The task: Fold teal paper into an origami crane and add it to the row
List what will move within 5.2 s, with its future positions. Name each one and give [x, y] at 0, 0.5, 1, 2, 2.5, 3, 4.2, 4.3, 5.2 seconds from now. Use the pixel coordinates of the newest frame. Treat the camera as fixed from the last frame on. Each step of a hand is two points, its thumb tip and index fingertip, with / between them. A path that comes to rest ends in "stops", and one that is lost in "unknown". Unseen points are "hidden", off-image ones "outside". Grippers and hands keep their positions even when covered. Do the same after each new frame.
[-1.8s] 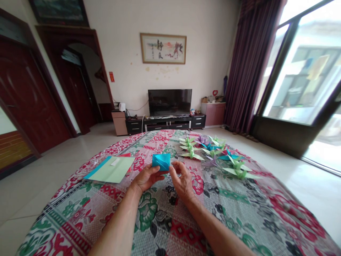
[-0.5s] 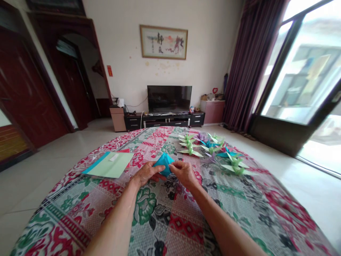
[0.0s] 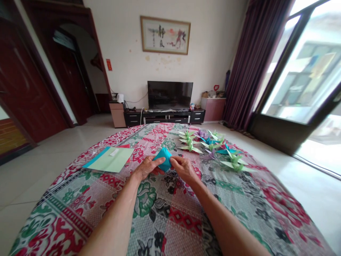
right hand: [171, 160]/[169, 166] [169, 163]/[169, 161] [172, 160]/[170, 160] [170, 161]/[169, 157] [171, 159]/[170, 155] [170, 157]/[170, 153] [177, 153]/[170, 158] [172, 160]/[169, 160] [167, 163]/[167, 166]

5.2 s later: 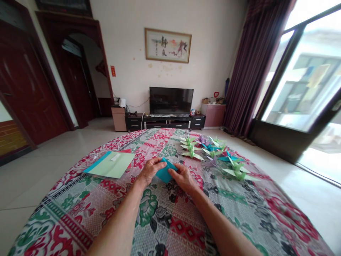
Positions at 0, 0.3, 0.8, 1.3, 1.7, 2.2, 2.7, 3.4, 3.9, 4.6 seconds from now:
folded teal origami paper: [166, 171] [165, 176] [164, 175] [169, 166] [171, 163] [172, 162] [171, 163] [171, 162] [175, 160] [171, 161]
left hand: [167, 164]/[165, 163] [166, 164]/[164, 165] [163, 160]/[161, 165] [167, 167]/[168, 164] [167, 164]/[166, 153] [166, 165]/[168, 156] [165, 167]/[167, 162] [165, 165]/[168, 162] [165, 161]/[165, 159] [169, 166]/[167, 170]
right hand: [169, 170]/[169, 173] [168, 171]/[172, 176] [168, 173]/[170, 178] [173, 167]/[172, 169] [173, 166]/[175, 156] [175, 166]/[177, 155] [174, 166]/[175, 165] [175, 168]/[174, 166] [175, 165]/[175, 163] [177, 162]/[174, 162]

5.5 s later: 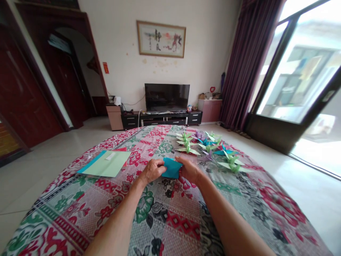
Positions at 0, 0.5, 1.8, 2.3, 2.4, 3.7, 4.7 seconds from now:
folded teal origami paper: [172, 168] [164, 155] [168, 157] [168, 159] [168, 159] stops
left hand: [165, 168]/[164, 173] [159, 158]/[159, 161] [160, 162]/[166, 152] [159, 166]/[166, 162] [161, 166]/[166, 164] [162, 166]/[162, 170] [163, 166]/[165, 162]
right hand: [176, 156]/[175, 162] [178, 154]/[176, 154] [169, 163]/[170, 159] [170, 166]/[170, 160] [170, 166]/[169, 160] [170, 169]/[168, 162] [168, 168]/[167, 162]

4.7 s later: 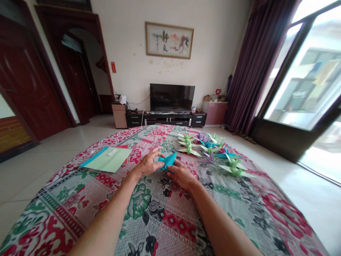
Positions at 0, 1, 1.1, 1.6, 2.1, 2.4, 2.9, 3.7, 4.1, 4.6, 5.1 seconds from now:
folded teal origami paper: [169, 161] [174, 154] [175, 153] [176, 151] [176, 152] [175, 153] [175, 153] [175, 156] stops
left hand: [162, 164]/[165, 160] [166, 159]/[171, 157] [167, 159]/[171, 156] [167, 159]/[171, 157] [167, 158]/[171, 156] [169, 160]/[173, 159] [168, 160]/[173, 158] [167, 163]/[173, 161] [167, 163]/[175, 159] [167, 161]/[173, 153] [168, 162]/[176, 160]
right hand: [167, 167]/[167, 161] [173, 160]/[175, 154] [174, 161]/[177, 152] [175, 159]/[179, 154] [174, 159]/[177, 155] [173, 160]/[176, 156] [176, 159]/[175, 154] [180, 155]/[174, 154] [179, 156]/[173, 155] [180, 155]/[174, 153] [177, 156]/[174, 154]

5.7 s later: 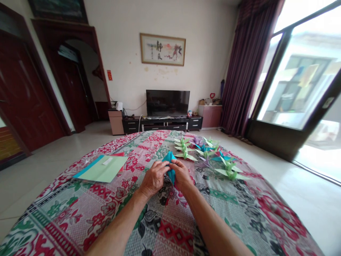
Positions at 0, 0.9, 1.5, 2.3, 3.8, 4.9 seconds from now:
folded teal origami paper: [170, 164] [170, 161] [170, 161] [160, 173] [165, 164] [165, 164]
left hand: [163, 172]/[173, 169] [171, 168]/[169, 174] [165, 163]/[163, 171] [158, 163]/[157, 166] [168, 173]/[166, 171] [163, 166]/[164, 165]
right hand: [169, 164]/[173, 161] [171, 162]/[173, 160] [171, 162]/[174, 161] [159, 173]/[161, 169] [167, 165]/[169, 163] [171, 162]/[166, 164]

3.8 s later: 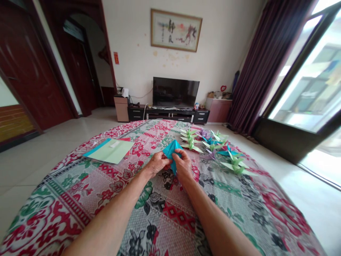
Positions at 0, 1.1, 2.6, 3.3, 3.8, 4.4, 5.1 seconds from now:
folded teal origami paper: [172, 152] [172, 152] [164, 161] [164, 160] [174, 153] [169, 152] [167, 151]
left hand: [175, 160]/[172, 158] [170, 154]/[170, 153] [165, 150]/[161, 154] [165, 153]/[164, 157] [156, 143]/[159, 151] [166, 149]/[167, 152] [164, 148]/[166, 152]
right hand: [173, 153]/[176, 151] [178, 150]/[172, 152] [165, 160]/[167, 151] [164, 162]/[168, 151] [173, 155]/[180, 147] [175, 153]/[169, 153] [172, 156]/[168, 152]

